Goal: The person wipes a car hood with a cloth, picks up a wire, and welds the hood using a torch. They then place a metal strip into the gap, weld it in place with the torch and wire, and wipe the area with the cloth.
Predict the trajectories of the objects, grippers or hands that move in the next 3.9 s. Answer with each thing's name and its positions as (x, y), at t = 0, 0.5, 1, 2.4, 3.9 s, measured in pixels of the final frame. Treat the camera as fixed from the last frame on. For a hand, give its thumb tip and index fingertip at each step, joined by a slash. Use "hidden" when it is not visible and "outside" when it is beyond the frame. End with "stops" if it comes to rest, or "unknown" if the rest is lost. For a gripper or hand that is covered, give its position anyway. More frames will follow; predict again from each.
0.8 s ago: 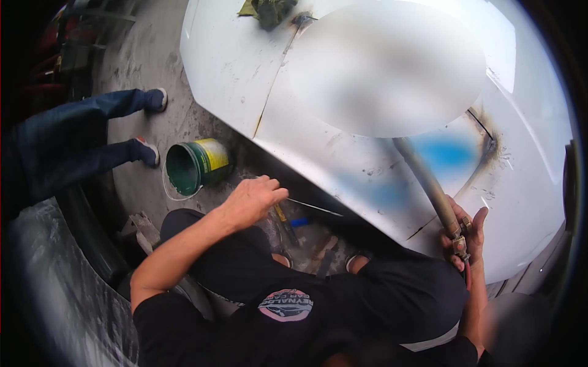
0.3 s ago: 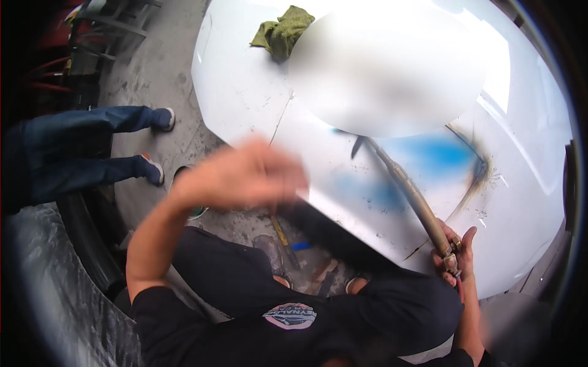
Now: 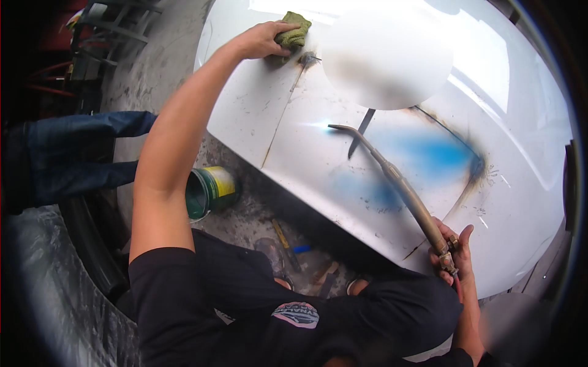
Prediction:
green cloth: (292, 34) (315, 52) (319, 52) (316, 51) (281, 43)
brass welding torch: (407, 191) (411, 199) (409, 198) (410, 199) (413, 203)
left hand: (287, 48)/(296, 23) (309, 57)/(319, 44) (302, 47)/(309, 51) (294, 51)/(306, 50) (263, 43)/(278, 33)

